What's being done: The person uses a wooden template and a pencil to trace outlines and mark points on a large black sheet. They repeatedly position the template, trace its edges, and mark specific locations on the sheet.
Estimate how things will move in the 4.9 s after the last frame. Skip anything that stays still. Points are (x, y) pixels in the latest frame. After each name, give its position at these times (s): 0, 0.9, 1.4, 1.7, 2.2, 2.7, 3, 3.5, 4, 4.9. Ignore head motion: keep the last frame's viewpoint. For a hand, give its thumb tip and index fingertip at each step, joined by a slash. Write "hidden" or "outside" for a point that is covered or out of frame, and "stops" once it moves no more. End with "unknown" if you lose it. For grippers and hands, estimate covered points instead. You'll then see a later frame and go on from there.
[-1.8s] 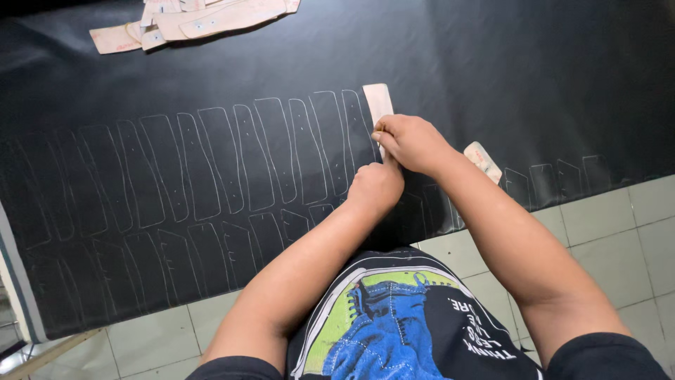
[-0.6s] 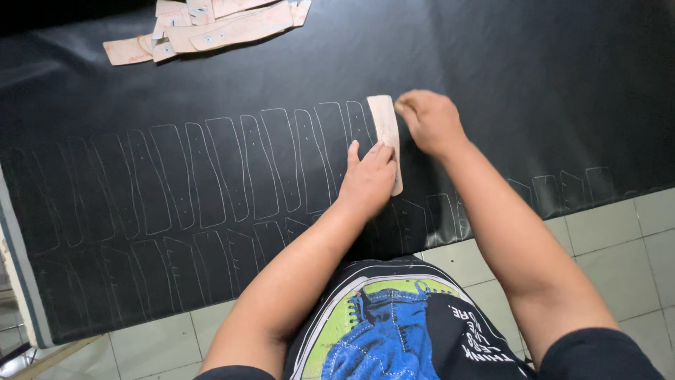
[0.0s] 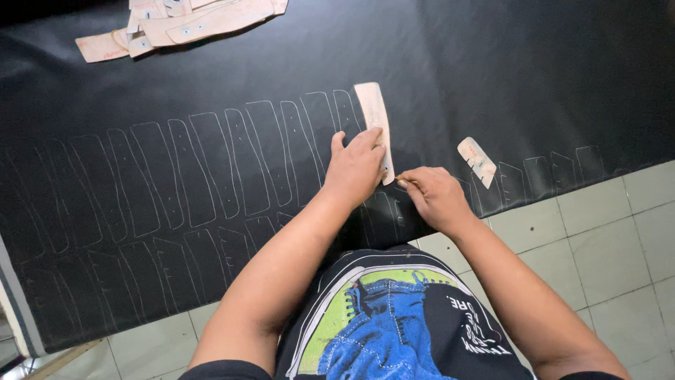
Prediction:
long tapered pale template: (378, 131) (373, 126) (370, 124) (369, 121) (376, 117) (364, 122) (338, 106) (361, 137) (360, 150) (366, 158)
thin pencil: (401, 178) (377, 142) (385, 150) (391, 157) (403, 132) (390, 124) (383, 120) (371, 113) (379, 154) (387, 164)
left hand: (382, 172)/(381, 151) (363, 143)/(372, 140) (365, 141)/(367, 138) (363, 142)/(364, 142) (370, 144)/(371, 127) (349, 153)/(351, 126) (328, 145)/(321, 111) (309, 167)/(298, 134) (357, 190)/(348, 155) (362, 196)/(358, 161)
right hand: (402, 183)/(401, 178) (379, 147)/(378, 141) (389, 155)/(388, 150) (392, 160)/(392, 155) (396, 141)/(402, 122) (370, 146)/(390, 121) (356, 131)/(362, 124) (365, 125)/(360, 116) (374, 170)/(372, 148) (385, 189)/(376, 159)

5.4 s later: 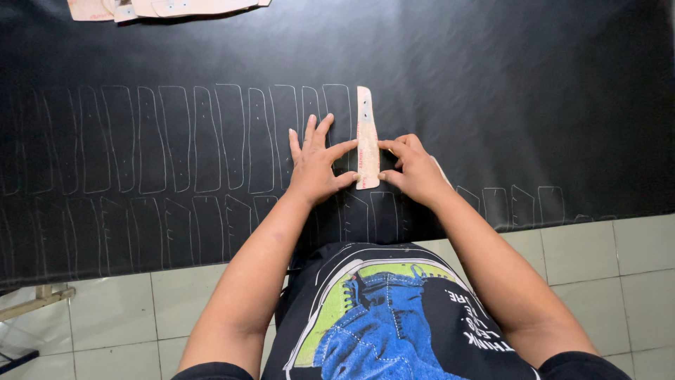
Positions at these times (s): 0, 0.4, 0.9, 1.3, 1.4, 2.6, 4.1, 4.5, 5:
long tapered pale template: (367, 139) (372, 144) (376, 147) (378, 150) (378, 151) (391, 148) (411, 159) stops
thin pencil: (388, 150) (392, 156) (397, 159) (398, 162) (398, 162) hidden (416, 112) (429, 162) (429, 207)
left hand: (355, 180)/(356, 143) (361, 183)/(361, 148) (366, 186)/(366, 152) (368, 188)/(368, 155) (368, 188)/(368, 155) (419, 207)/(417, 191) (421, 185)/(419, 174) (406, 188)/(413, 167) (401, 197)/(409, 174)
right hand: (380, 179)/(379, 144) (385, 182)/(382, 148) (390, 185)/(387, 151) (391, 188)/(389, 154) (392, 188)/(388, 154) (379, 178)/(381, 176) (412, 113)/(415, 110) (431, 165)/(431, 165) (430, 211)/(430, 207)

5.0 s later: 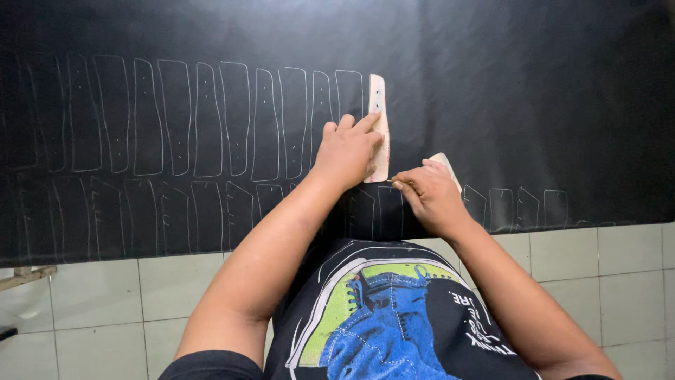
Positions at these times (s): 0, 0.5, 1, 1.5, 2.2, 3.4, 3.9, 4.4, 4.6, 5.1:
long tapered pale template: (380, 129) (381, 132) (380, 131) (378, 133) (361, 118) (384, 121) (382, 121) (383, 117) stops
thin pencil: (395, 182) (379, 189) (400, 110) (392, 99) hidden (404, 134) stops
small notched pale template: (445, 174) (445, 174) (445, 174) (445, 174) (439, 163) (479, 163) stops
left hand: (367, 170)/(376, 145) (367, 158)/(379, 145) (366, 158)/(374, 144) (361, 156)/(372, 146) (371, 158)/(349, 120) (375, 153)/(373, 114) (372, 153)/(372, 114) (373, 150)/(374, 110) stops
right hand: (396, 186)/(397, 182) (381, 194)/(378, 188) (401, 111)/(398, 106) (396, 102)/(394, 99) (419, 170)/(420, 149) (390, 137)/(395, 131) (390, 151)/(394, 131) (389, 147)/(393, 125) stops

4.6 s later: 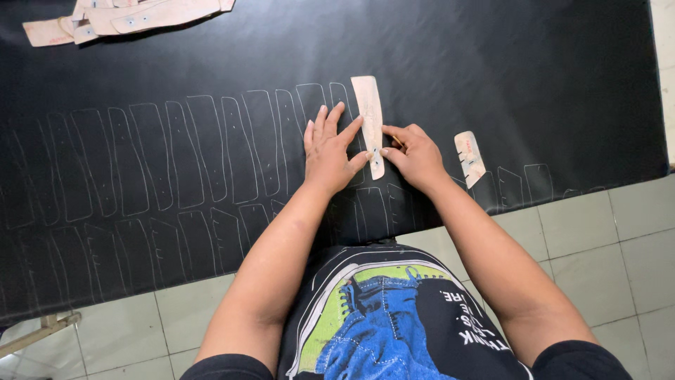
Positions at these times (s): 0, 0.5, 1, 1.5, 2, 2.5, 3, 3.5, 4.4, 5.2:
thin pencil: (397, 140) (397, 140) (398, 141) (396, 138) (368, 117) (365, 79) (371, 72) (396, 91) (394, 182) (388, 138)
left hand: (368, 158)/(361, 119) (367, 157)/(361, 119) (369, 157)/(359, 123) (368, 160)/(372, 138) (387, 158)/(375, 131) (393, 157)/(386, 140) (395, 162)/(390, 152) (386, 161)/(387, 153) (380, 162)/(379, 148) (369, 140)/(373, 140)
right hand: (384, 152)/(383, 130) (384, 153)/(382, 129) (384, 152)/(384, 129) (384, 150)/(382, 130) (367, 117)/(369, 120) (363, 80)/(365, 78) (370, 72)/(372, 70) (395, 89)/(397, 85) (394, 186)/(393, 182) (387, 142)/(388, 138)

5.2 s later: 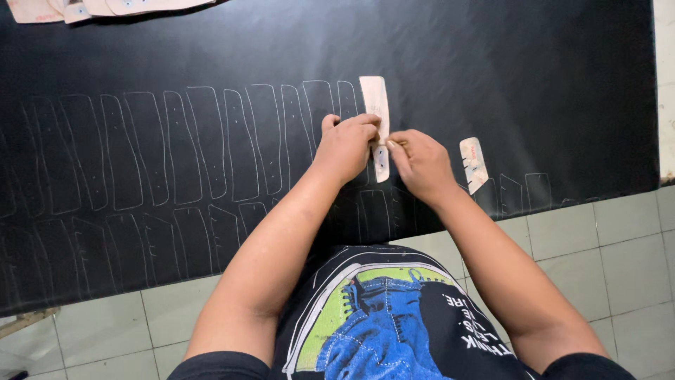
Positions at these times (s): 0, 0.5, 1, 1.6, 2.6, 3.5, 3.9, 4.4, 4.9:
long tapered pale template: (380, 126) (376, 124) (366, 118) (334, 99) (390, 121) stops
thin pencil: (389, 140) (391, 156) (413, 150) (427, 141) (413, 131) (411, 139) stops
left hand: (369, 142)/(373, 142) (367, 139)/(369, 141) (376, 150)/(362, 115) (327, 131)/(314, 118) (372, 158)/(372, 122) (374, 158)/(376, 118) stops
right hand: (388, 145)/(389, 141) (392, 158)/(392, 154) (411, 152)/(407, 156) (417, 143)/(412, 145) (391, 134)/(402, 130) (396, 149)/(397, 125) stops

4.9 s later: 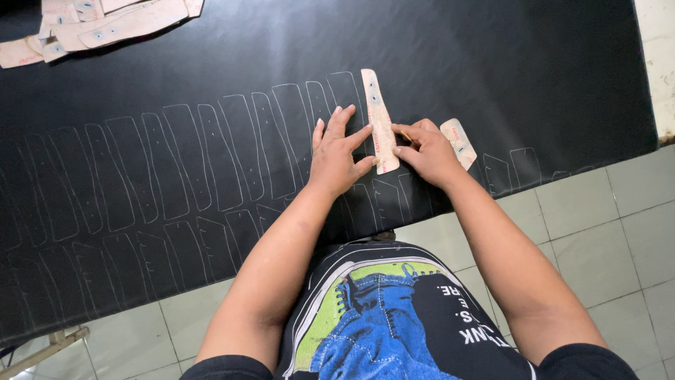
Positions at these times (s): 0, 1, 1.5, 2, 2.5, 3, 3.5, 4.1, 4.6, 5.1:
thin pencil: (406, 136) (404, 139) (405, 139) (404, 138) (376, 104) (375, 92) (377, 59) (411, 140) (412, 166) (392, 175)
left hand: (373, 163)/(370, 127) (373, 164)/(370, 129) (372, 163)/(371, 131) (372, 161)/(370, 130) (392, 161)/(378, 133) (399, 158)/(396, 141) (395, 158)/(396, 147) (390, 156)/(397, 140) (380, 163)/(386, 132) (374, 155)/(382, 130)
right hand: (395, 151)/(392, 127) (394, 153)/(392, 129) (394, 154)/(392, 130) (395, 153)/(393, 129) (379, 107)/(377, 106) (374, 96)/(377, 96) (376, 58)/(377, 56) (414, 141)/(414, 136) (413, 168)/(412, 164) (395, 183)/(392, 175)

